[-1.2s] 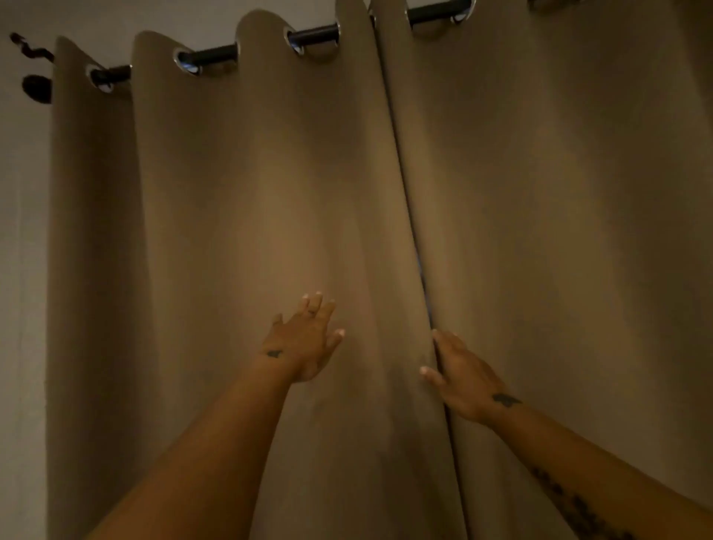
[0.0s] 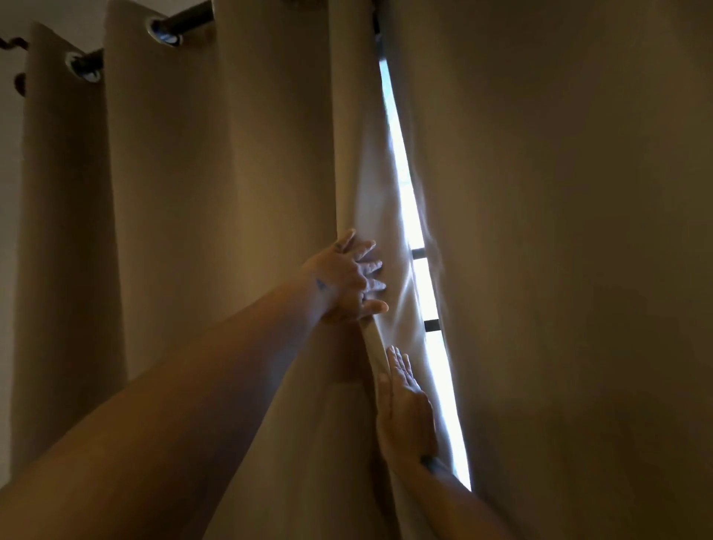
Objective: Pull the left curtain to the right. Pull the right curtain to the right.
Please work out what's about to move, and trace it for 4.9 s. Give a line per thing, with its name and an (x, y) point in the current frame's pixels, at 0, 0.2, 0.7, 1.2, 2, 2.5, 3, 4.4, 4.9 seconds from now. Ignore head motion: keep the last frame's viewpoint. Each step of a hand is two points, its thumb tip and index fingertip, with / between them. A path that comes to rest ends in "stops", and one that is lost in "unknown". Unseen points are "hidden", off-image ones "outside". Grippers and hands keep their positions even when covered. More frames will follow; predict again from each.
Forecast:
tan grommet curtain panel: (223, 267) (224, 278) (215, 294) (158, 323) (80, 331) (54, 349) (91, 368) hidden hidden
tan grommet curtain panel: (579, 267) (579, 267) (579, 267) hidden hidden hidden hidden (514, 317) (606, 332)
left hand: (389, 304)/(391, 275) (361, 305)/(362, 277) (288, 313)/(297, 286) (195, 323)/(213, 295) (50, 342)/(70, 314) (33, 344)/(46, 321) (69, 353)/(76, 324) (468, 432)/(468, 377) (549, 430)/(534, 378)
right hand: (383, 364)/(386, 352) (359, 365)/(357, 346) (287, 373)/(280, 350) (186, 381)/(188, 358) (25, 399)/(34, 379) (10, 405)/(16, 385) (58, 423)/(68, 400) (444, 292)/(441, 259) (495, 281)/(490, 247)

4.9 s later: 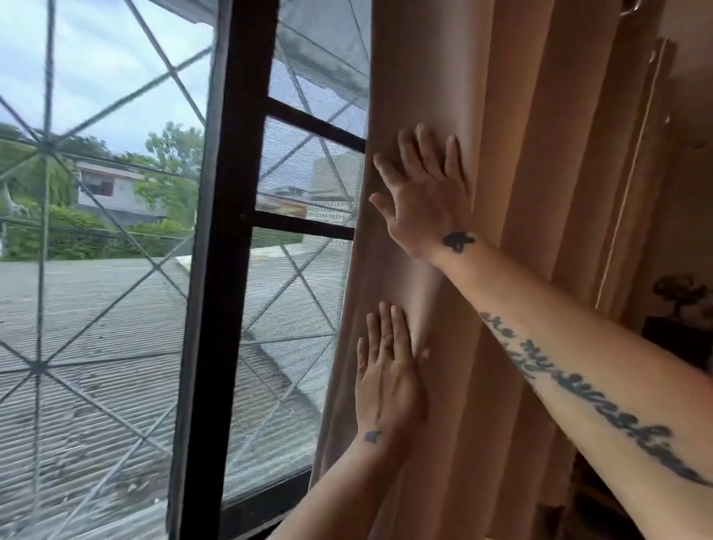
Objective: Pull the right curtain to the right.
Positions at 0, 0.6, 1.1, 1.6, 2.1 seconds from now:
tan grommet curtain panel: (485, 267) (516, 282) (523, 278) (550, 259) (551, 267)
left hand: (422, 351)/(381, 300) (496, 326)/(480, 325) (524, 313)/(515, 316) (547, 325)/(539, 319) (553, 330)/(547, 327)
right hand: (373, 192)/(380, 151) (456, 225)/(475, 181) (497, 234)/(514, 201) (528, 243)/(541, 220) (534, 249)/(546, 226)

